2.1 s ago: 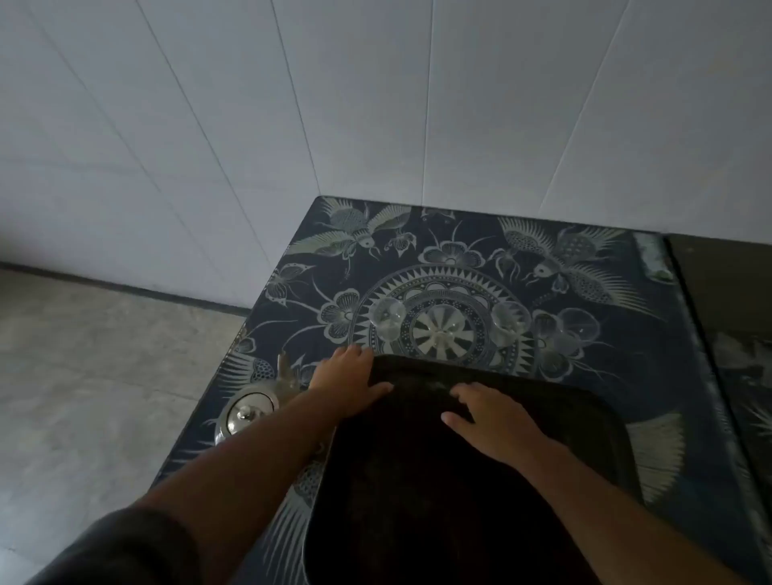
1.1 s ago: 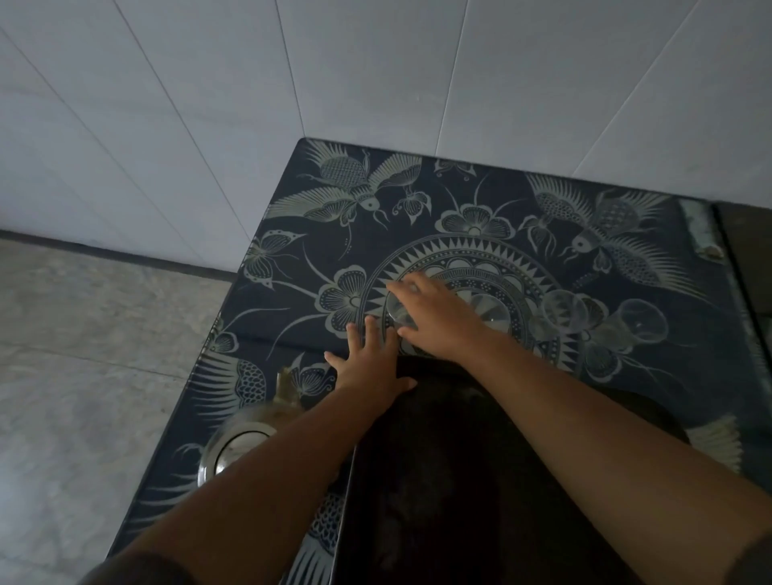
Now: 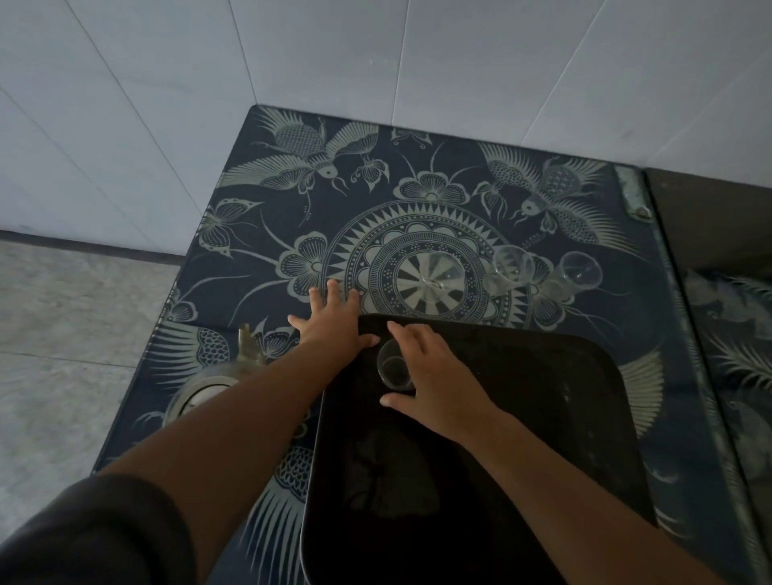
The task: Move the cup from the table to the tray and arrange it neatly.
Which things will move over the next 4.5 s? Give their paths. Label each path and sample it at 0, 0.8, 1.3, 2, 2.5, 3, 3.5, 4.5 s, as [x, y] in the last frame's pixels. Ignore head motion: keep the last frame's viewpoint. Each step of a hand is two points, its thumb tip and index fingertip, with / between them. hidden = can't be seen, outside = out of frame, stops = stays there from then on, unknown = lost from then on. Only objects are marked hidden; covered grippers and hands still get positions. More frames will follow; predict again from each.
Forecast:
clear plastic cup: [439, 277] [436, 276] [473, 329] [472, 371] stops
clear plastic cup: [509, 269] [509, 269] [509, 269] [509, 269] [509, 269] [509, 267] [549, 331] [554, 380]
right hand: [378, 397]/[391, 319] [430, 292]/[437, 242] [463, 348]/[476, 291] [459, 393]/[482, 314] [503, 284]/[526, 234] [499, 283]/[514, 238] [539, 351]/[558, 295] [573, 297]/[594, 243]

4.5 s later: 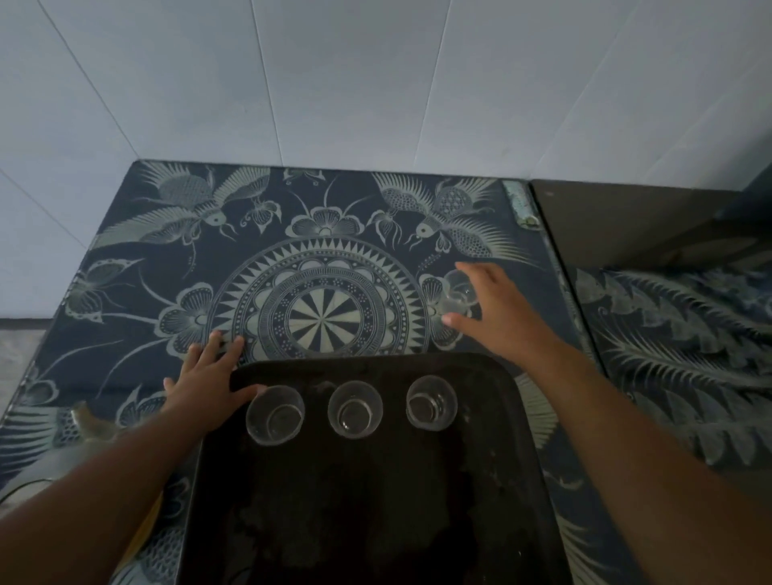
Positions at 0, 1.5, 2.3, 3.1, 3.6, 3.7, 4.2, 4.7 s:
clear plastic cup: [276, 415] [276, 415] [276, 415] [279, 417] [287, 409] [287, 409] [291, 418] [285, 439]
clear plastic cup: [355, 409] [355, 409] [355, 409] [356, 411] [356, 405] [354, 405] [331, 462] [284, 555]
clear plastic cup: [461, 293] [495, 394] stops
left hand: [265, 387]/[238, 333] [265, 385]/[238, 334] [238, 384]/[233, 358] [274, 441]/[271, 392] [289, 441]/[279, 375] [290, 438]/[280, 381] [288, 450]/[287, 383] [280, 470]/[282, 398]
right hand: [444, 316]/[459, 261] [482, 416]/[497, 359] [473, 410]/[485, 352] [357, 448]/[363, 386] [342, 437]/[346, 377] [343, 435]/[344, 379] [315, 494]/[323, 422] outside/[274, 502]

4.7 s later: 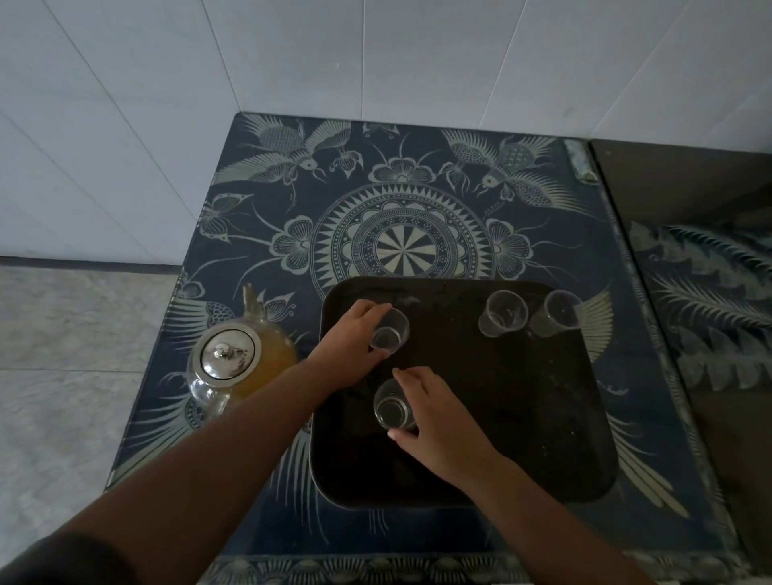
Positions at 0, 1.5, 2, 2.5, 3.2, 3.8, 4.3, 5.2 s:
clear plastic cup: [396, 405] [392, 421] [391, 411] stops
clear plastic cup: [503, 314] [503, 314] [503, 314] [503, 314] [510, 311] [512, 318] [512, 326] [512, 329]
clear plastic cup: [558, 314] [558, 314] [558, 314] [558, 314] [557, 312] [547, 341] [528, 391] [525, 415]
left hand: [387, 351]/[387, 299] [395, 352]/[385, 287] [433, 336]/[428, 284] [510, 341]/[498, 292] [525, 334]/[501, 280] [514, 334]/[505, 281] [514, 346]/[504, 286] [512, 347]/[498, 296]
right hand: [386, 429]/[392, 364] [380, 449]/[394, 375] [440, 395]/[444, 350] [543, 358]/[540, 318] [557, 332]/[564, 286] [546, 363]/[551, 313] [526, 417]/[529, 361] [519, 440]/[526, 381]

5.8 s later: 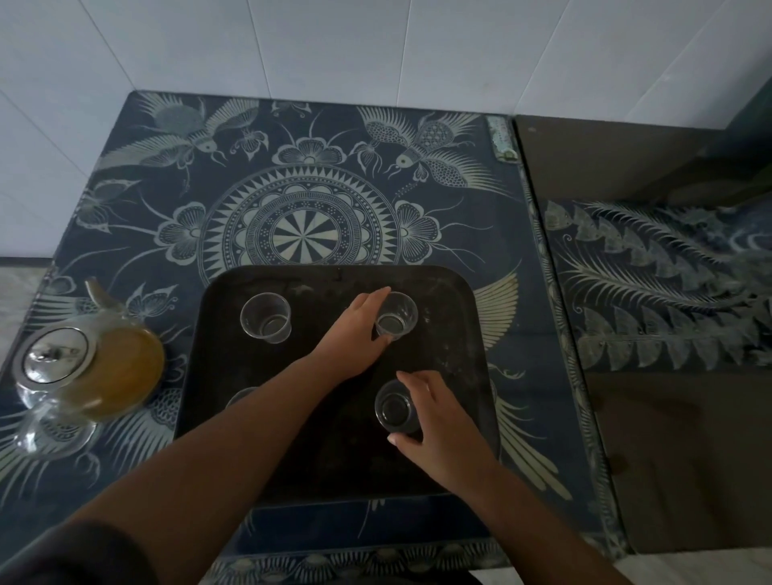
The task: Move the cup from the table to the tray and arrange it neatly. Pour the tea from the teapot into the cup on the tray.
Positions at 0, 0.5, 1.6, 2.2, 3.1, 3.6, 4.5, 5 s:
left hand: [388, 337]/[384, 285] [390, 340]/[383, 282] [343, 361]/[325, 300] [347, 423]/[332, 376] [26, 514]/[40, 471] outside [90, 311]/[105, 318] [108, 310]/[122, 316]
right hand: [386, 434]/[398, 369] [387, 438]/[397, 371] [387, 385]/[398, 345] [413, 416]/[419, 371] [95, 491]/[119, 444] [11, 463]/[50, 435] [45, 398]/[45, 424] [70, 380]/[66, 425]

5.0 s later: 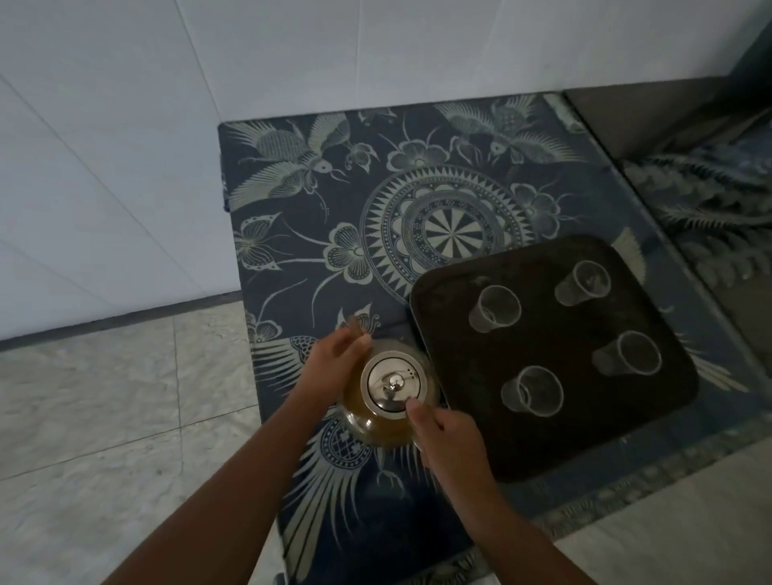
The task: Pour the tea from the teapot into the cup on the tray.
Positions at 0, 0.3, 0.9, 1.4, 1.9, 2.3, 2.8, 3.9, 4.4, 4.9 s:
glass teapot with metal lid: [388, 391] [392, 390] [448, 411] [591, 424] [697, 448] [686, 459] [660, 468] [639, 462] [644, 461] [646, 459]
left hand: [367, 336]/[372, 340] [367, 337]/[369, 344] [413, 349]/[412, 344] [545, 355]/[568, 350] [649, 402]/[673, 392] [629, 416]/[646, 412] [603, 427]/[622, 430] [581, 421]/[601, 427] stops
right hand: [408, 400]/[418, 441] [408, 399]/[427, 416] [486, 420]/[503, 417] [679, 433]/[663, 386] outside/[757, 399] outside/[735, 414] [734, 464]/[704, 416] [683, 434]/[674, 399] [676, 424]/[675, 409] [669, 419]/[672, 391]

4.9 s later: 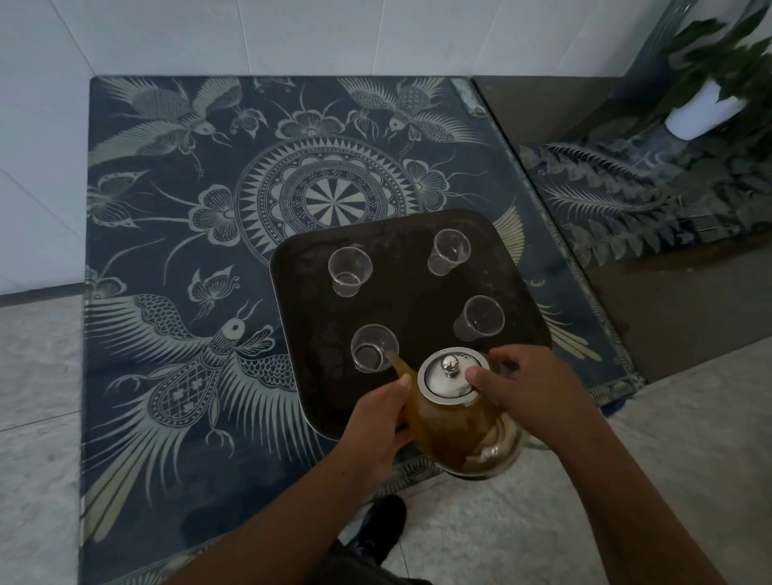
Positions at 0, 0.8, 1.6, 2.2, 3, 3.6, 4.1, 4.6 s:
right hand: [466, 366]/[487, 344] [456, 360]/[476, 351] [455, 354]/[487, 369] [455, 351]/[487, 369] [448, 346]/[476, 360] [452, 351]/[484, 368] [459, 351]/[487, 369] [464, 359]/[479, 357]

